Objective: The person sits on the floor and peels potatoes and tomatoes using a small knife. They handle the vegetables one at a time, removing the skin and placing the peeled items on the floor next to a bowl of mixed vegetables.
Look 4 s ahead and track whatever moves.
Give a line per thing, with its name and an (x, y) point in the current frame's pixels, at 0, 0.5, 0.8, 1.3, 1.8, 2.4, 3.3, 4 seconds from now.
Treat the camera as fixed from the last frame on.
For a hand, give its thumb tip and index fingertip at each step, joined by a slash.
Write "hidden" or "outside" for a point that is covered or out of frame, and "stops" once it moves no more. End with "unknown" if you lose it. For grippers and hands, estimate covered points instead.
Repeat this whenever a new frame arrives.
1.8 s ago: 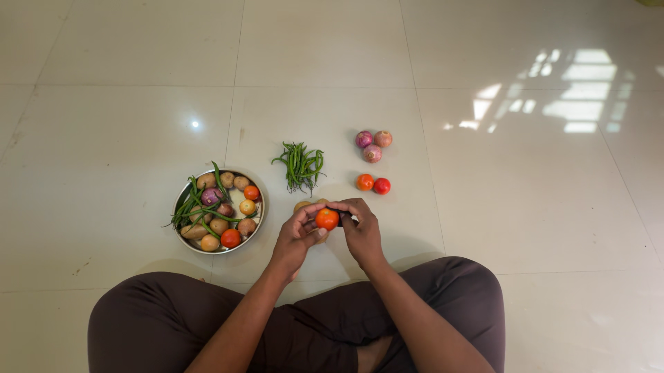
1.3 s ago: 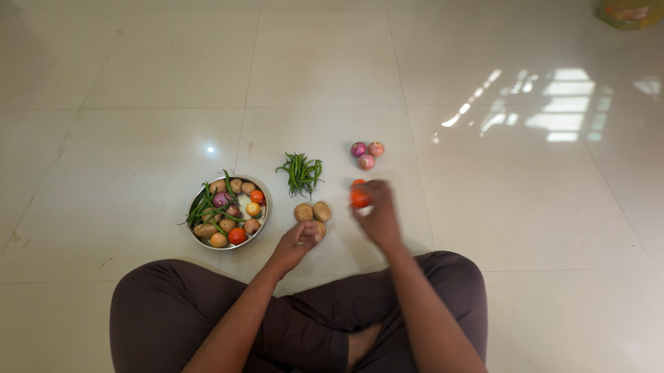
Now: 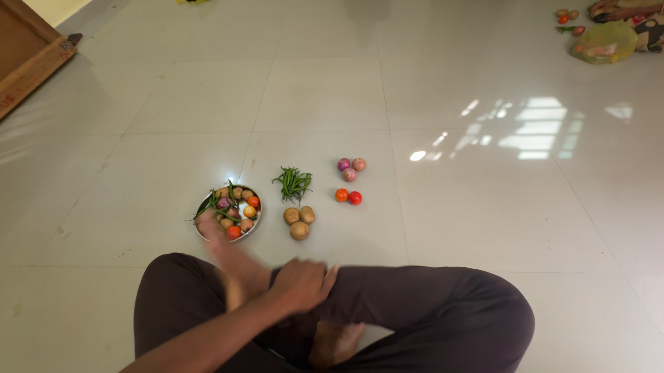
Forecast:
red tomato: hidden (462, 289) (461, 280) (470, 263) (294, 179) (283, 180) (286, 178) (287, 184)
small black cloth: hidden (291, 276) (291, 276) hidden hidden hidden (302, 189) (301, 190)
left hand: (335, 272)/(318, 284) (281, 304)/(272, 311) (278, 278)/(282, 271) (298, 296)/(297, 297) (287, 188)/(294, 185) (287, 185)/(283, 175) (277, 180)/(282, 173) (287, 189)/(287, 177)
right hand: (455, 304)/(461, 285) (452, 294)/(466, 275) (451, 285)/(467, 269) (460, 263)/(476, 249) (291, 189)/(292, 166) (292, 183)/(283, 169) (299, 180)/(296, 171) (294, 186)/(281, 175)

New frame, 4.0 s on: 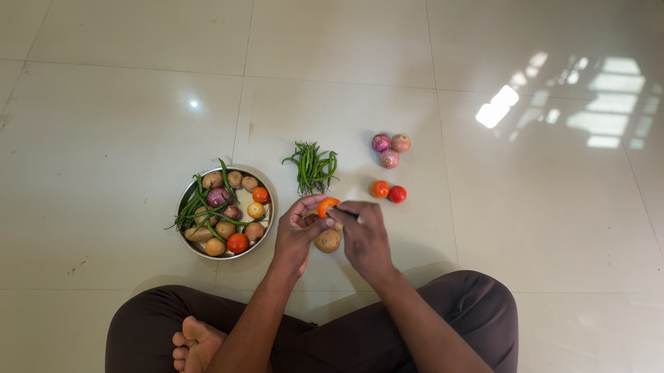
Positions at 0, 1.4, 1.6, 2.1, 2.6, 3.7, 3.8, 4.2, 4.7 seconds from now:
left hand: (330, 219)/(325, 196) (340, 227)/(326, 201) (340, 228)/(334, 201) (332, 218)/(328, 192) (337, 222)/(331, 194) (334, 222)/(328, 194) (331, 219)/(326, 191) (332, 221)/(330, 193) (339, 228)/(331, 195)
right hand: (346, 222)/(332, 210) (346, 222)/(332, 209) (353, 210)/(340, 196) (347, 224)/(335, 208) (351, 216)/(341, 202) (356, 211)/(341, 196) (360, 208)/(348, 193) (353, 211)/(342, 200) (349, 219)/(335, 206)

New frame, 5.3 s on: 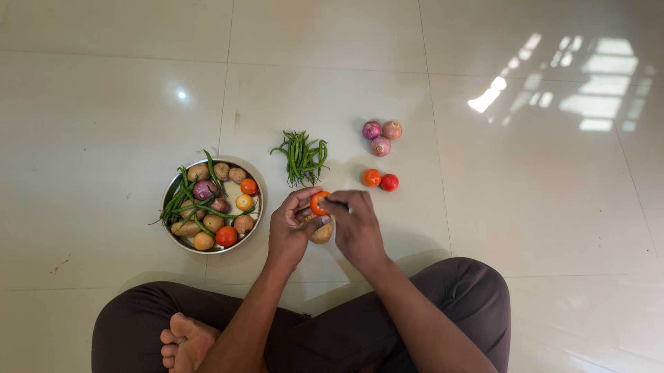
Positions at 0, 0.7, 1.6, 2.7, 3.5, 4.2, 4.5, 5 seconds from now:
red tomato: (321, 203) (322, 203) (323, 203) (311, 191) (327, 205) (325, 205) (323, 215) (324, 209)
small black cloth: (332, 201) (328, 202) (334, 197) hidden (330, 189) (341, 213) (345, 222) (333, 209)
left hand: (328, 221)/(320, 191) (325, 218)/(320, 187) (327, 216)/(322, 187) (307, 202)/(304, 179) (323, 218)/(323, 188) (324, 218)/(323, 188) (328, 226)/(321, 197) (321, 220)/(320, 195)
right hand: (337, 217)/(324, 202) (343, 210)/(327, 198) (342, 202)/(331, 190) (335, 216)/(322, 204) (344, 197)/(333, 186) (345, 211)/(337, 198) (350, 221)/(343, 206) (344, 225)/(333, 210)

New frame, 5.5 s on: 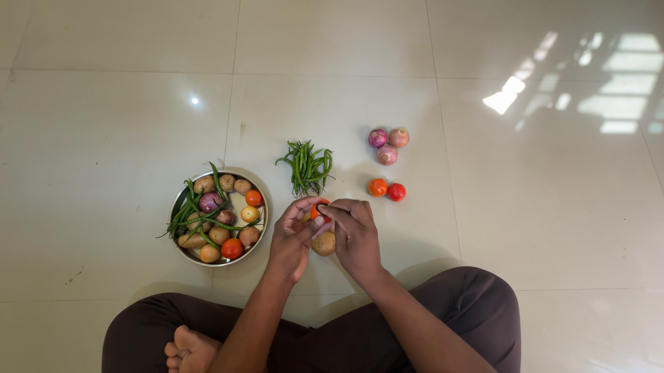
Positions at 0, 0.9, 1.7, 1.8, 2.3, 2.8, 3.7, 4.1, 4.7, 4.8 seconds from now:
small black cloth: (322, 208) (329, 207) (328, 204) (340, 215) (322, 208) (322, 209) (324, 207) (343, 214) (336, 212) (328, 211)
left hand: (324, 219)/(319, 196) (336, 229)/(320, 204) (333, 233)/(326, 202) (330, 230)/(325, 201) (322, 221)/(316, 202) (319, 219)/(308, 200) (331, 231)/(322, 201) stops
right hand: (338, 218)/(324, 206) (344, 220)/(331, 206) (346, 214)/(332, 203) (345, 213)/(334, 201) (340, 222)/(325, 209) (336, 224)/(325, 207) (343, 224)/(327, 210) (347, 213)/(337, 196) (342, 222)/(325, 210) (344, 218)/(327, 207)

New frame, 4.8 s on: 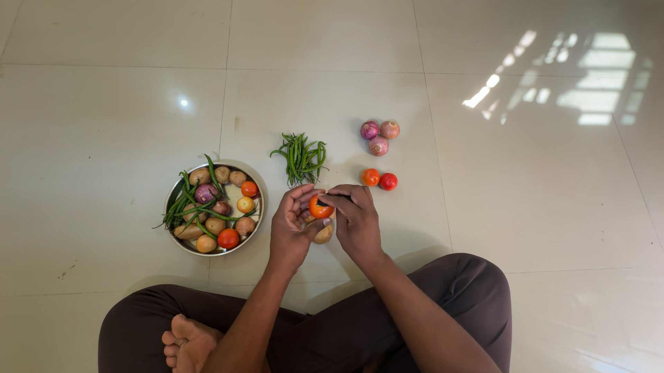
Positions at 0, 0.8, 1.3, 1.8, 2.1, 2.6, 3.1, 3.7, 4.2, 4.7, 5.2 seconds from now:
red tomato: (321, 206) (317, 202) (317, 204) (319, 206) (324, 208) (320, 208) (317, 201) (315, 208) (314, 200) (332, 215) (392, 219)
small black cloth: (324, 201) (318, 205) (316, 204) (322, 203) (322, 203) (322, 202) (315, 205) (314, 208) (316, 203) (342, 215) (317, 233)
left hand: (328, 221)/(313, 186) (326, 217)/(318, 185) (327, 218)/(319, 186) (329, 222)/(318, 196) (329, 221)/(321, 192) (326, 222)/(320, 191) (322, 218)/(316, 189) (326, 220)/(321, 190) (317, 211)/(309, 187) (323, 225)/(311, 202) (373, 225)/(368, 205)
right hand: (339, 208)/(323, 196) (336, 214)/(321, 202) (334, 216)/(320, 201) (335, 218)/(321, 205) (341, 206)/(324, 193) (338, 210)/(323, 197) (335, 213)/(319, 202) (332, 220)/(317, 207) (333, 211)/(321, 197) (341, 215)/(334, 201) (332, 236)/(320, 233)

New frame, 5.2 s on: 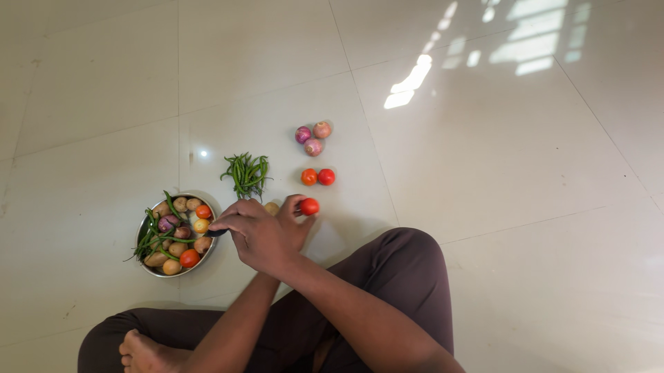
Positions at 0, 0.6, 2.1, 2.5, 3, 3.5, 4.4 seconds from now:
red tomato: (309, 206) (327, 193) (293, 194) stops
small black cloth: (217, 230) (227, 221) (251, 224) (258, 223) (257, 223) (263, 212) (230, 217)
pale yellow tomato: (170, 266) (170, 266) (170, 266) (179, 255) (157, 252) (197, 224) (222, 213)
left hand: (315, 216)/(305, 198) (339, 204)/(315, 185) (177, 245)/(175, 235) (183, 249)/(180, 244) (178, 252)/(171, 238) (199, 221)/(218, 208) (244, 227)/(233, 201)
right hand: (237, 231)/(217, 229) (243, 219)/(224, 216) (257, 223)/(241, 218) (261, 222)/(246, 216) (260, 220)/(246, 215) (261, 208)/(253, 200) (247, 219)/(227, 214)

